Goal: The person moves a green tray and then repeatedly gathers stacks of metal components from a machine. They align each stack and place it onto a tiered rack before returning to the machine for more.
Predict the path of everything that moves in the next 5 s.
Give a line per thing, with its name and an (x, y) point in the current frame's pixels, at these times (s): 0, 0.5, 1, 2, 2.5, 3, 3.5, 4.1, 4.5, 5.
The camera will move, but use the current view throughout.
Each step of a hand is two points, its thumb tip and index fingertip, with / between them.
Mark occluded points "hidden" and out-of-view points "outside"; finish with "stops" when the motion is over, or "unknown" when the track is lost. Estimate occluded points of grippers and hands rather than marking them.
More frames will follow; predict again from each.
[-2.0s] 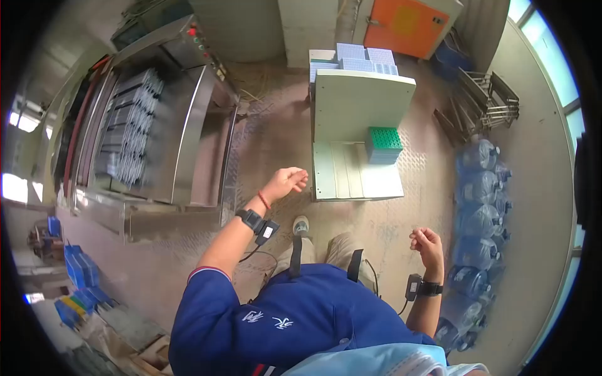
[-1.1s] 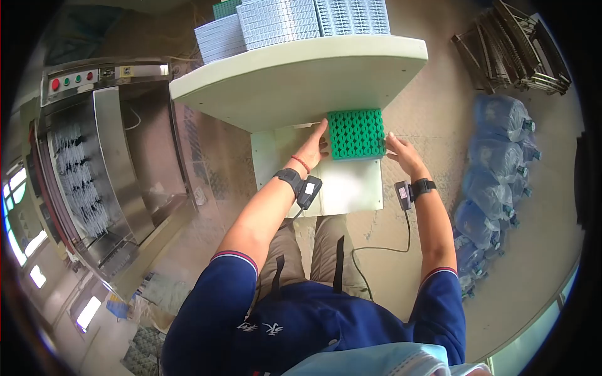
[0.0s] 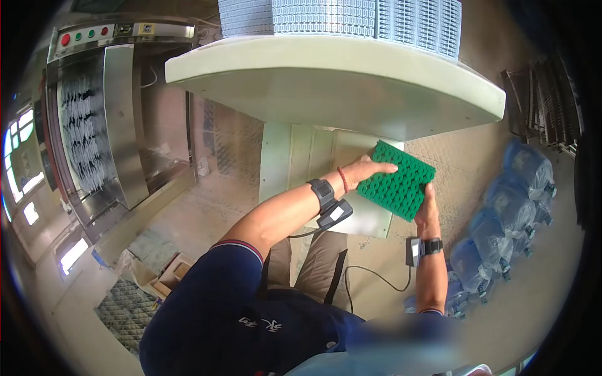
green-topped stack of plastic trays: (396, 180) (368, 238) (102, 295) (79, 254) stops
stack of slotted metal strips: hidden hidden hidden (50, 93) (50, 93) (50, 93) (50, 93) (51, 90) (49, 92) (58, 77)
left hand: (395, 169)/(397, 164) (339, 255)/(351, 222) (87, 323)/(81, 307) (73, 267)/(74, 258) (98, 313)/(97, 303) (68, 273)/(72, 262) (62, 233)/(63, 225) (61, 215)/(62, 208) (58, 194)/(59, 188) (63, 147)/(68, 140)
right hand: (428, 186)/(413, 172) (402, 267)/(385, 230) (82, 316)/(84, 286) (53, 248)/(64, 235) (46, 113)/(53, 107) (52, 74)/(63, 51) (50, 78)/(69, 57) (55, 85)/(65, 77) (53, 83)/(58, 81) (62, 55)/(77, 51)

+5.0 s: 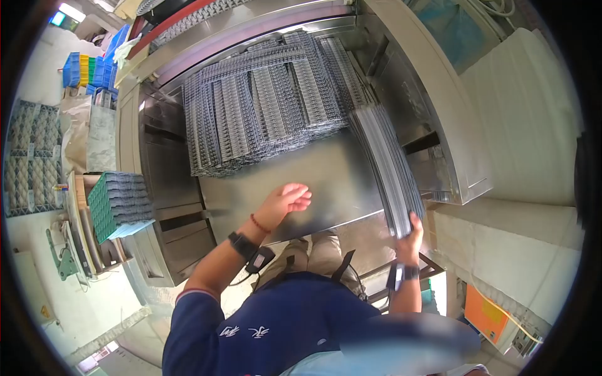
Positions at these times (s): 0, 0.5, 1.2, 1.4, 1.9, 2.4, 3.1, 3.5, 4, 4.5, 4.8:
stack of slotted metal strips: (388, 169) (369, 240) (304, 190) (299, 192) (299, 196) (296, 194) (294, 196) (296, 197) (301, 214) (336, 302) (341, 339)
left hand: (301, 188)/(307, 191) (346, 191)/(347, 198) (265, 206)/(255, 172) (264, 209)/(249, 175) (261, 211)/(251, 179) (266, 213)/(244, 175) (262, 198)/(247, 175) (246, 187)/(251, 179) (252, 183)/(259, 179) (330, 244)/(332, 239) (354, 290)/(361, 278)
right hand: (413, 215)/(403, 208) (391, 285)/(383, 274) (352, 208)/(357, 176) (350, 211)/(352, 175) (348, 211)/(353, 177) (349, 195)/(359, 177) (347, 195)/(353, 179) (336, 201)/(358, 173) (310, 224)/(310, 198) (318, 300)/(342, 286) (318, 332)/(338, 327)

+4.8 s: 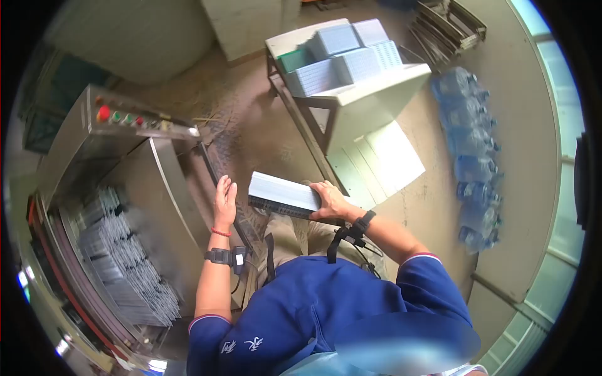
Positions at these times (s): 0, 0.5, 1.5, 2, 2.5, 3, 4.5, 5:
stack of slotted metal strips: (301, 197) (395, 173) (380, 129) (381, 128) hidden hidden hidden hidden
stack of slotted metal strips: hidden hidden hidden hidden hidden (86, 263) (91, 250) (94, 249)
left hand: (234, 186)/(226, 176) (279, 173)/(272, 166) (274, 188)/(266, 183) (246, 186)/(243, 182) (165, 226)/(168, 220) (154, 271)/(158, 265) (177, 277)/(179, 273) (182, 284)/(184, 280)
right hand: (313, 216)/(311, 186) (387, 192)/(388, 183) (375, 133)/(376, 141) (336, 169)/(335, 174) (208, 193)/(209, 185) (93, 260)/(91, 251) (107, 251)/(100, 226) (107, 241)/(111, 237)

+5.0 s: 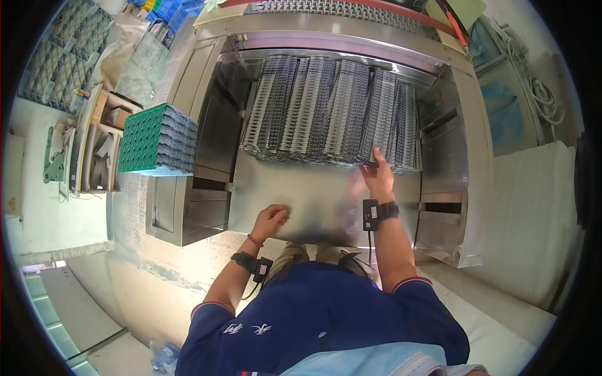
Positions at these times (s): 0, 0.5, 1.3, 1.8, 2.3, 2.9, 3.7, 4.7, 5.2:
stack of slotted metal strips: (379, 116) (387, 134) (393, 206) (374, 247) (336, 202) (322, 210) (324, 208) (327, 209) (329, 228)
left hand: (284, 212)/(285, 210) (279, 214)/(281, 212) (330, 198)/(330, 198) (357, 203)/(362, 202) (276, 181)/(286, 180) (264, 194)/(269, 189) (276, 202)/(278, 189) (275, 197)/(280, 190) (287, 196)/(293, 193)
right hand: (376, 150)/(375, 152) (394, 180)/(391, 179) (409, 251)/(404, 243) (391, 290)/(391, 275) (378, 221)/(384, 196) (363, 229)/(366, 203) (358, 223)/(370, 198) (345, 214)/(362, 185) (329, 242)/(337, 221)

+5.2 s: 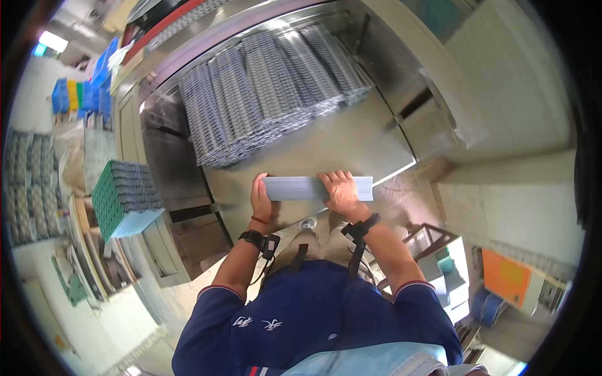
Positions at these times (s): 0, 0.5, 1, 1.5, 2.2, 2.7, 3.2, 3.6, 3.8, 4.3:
stack of slotted metal strips: (318, 188) (369, 271) (359, 331) (375, 343) (386, 328) (405, 340) hidden hidden hidden hidden
left hand: (260, 182)/(266, 176) (357, 226)/(363, 215) (375, 252)/(375, 243) (377, 258)/(377, 251) (358, 258)/(356, 250) (363, 252)/(361, 247) (284, 173)/(292, 174) (267, 167)/(277, 172) stops
right hand: (326, 201)/(320, 176) (361, 284)/(380, 268) (348, 341)/(363, 340) (374, 345)/(372, 341) (391, 326)/(383, 324) (413, 339)/(413, 337) (409, 277)/(409, 271) (325, 147)/(336, 139) (294, 104)/(315, 94) (272, 106)/(301, 100)

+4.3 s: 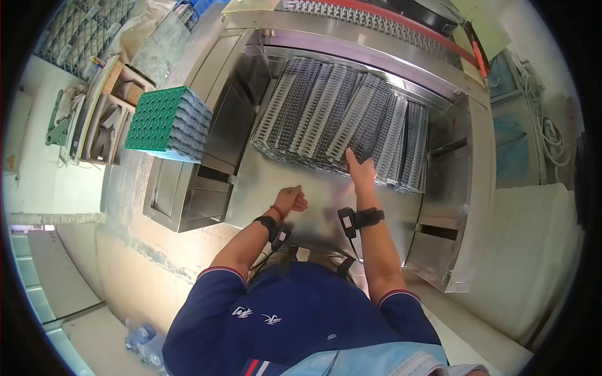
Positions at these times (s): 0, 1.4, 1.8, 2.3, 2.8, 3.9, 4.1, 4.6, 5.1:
stack of slotted metal strips: (358, 119) (358, 123) (367, 150) (369, 165) (366, 166) (363, 166) (364, 167) (366, 166) (369, 165)
stack of slotted metal strips: (320, 111) (320, 111) (328, 143) (332, 151) (331, 146) (310, 117) stops
left hand: (300, 186)/(303, 196) (302, 185)/(303, 196) (291, 177)/(305, 186) (308, 186)/(317, 181) (311, 191)/(317, 177) (296, 156)/(296, 148) (301, 140)/(300, 136) (292, 167)/(282, 161) (364, 225)/(364, 199)
right hand: (347, 152)/(368, 162) (348, 151)/(350, 152) (361, 193)/(362, 186) (360, 203)/(356, 195) stops

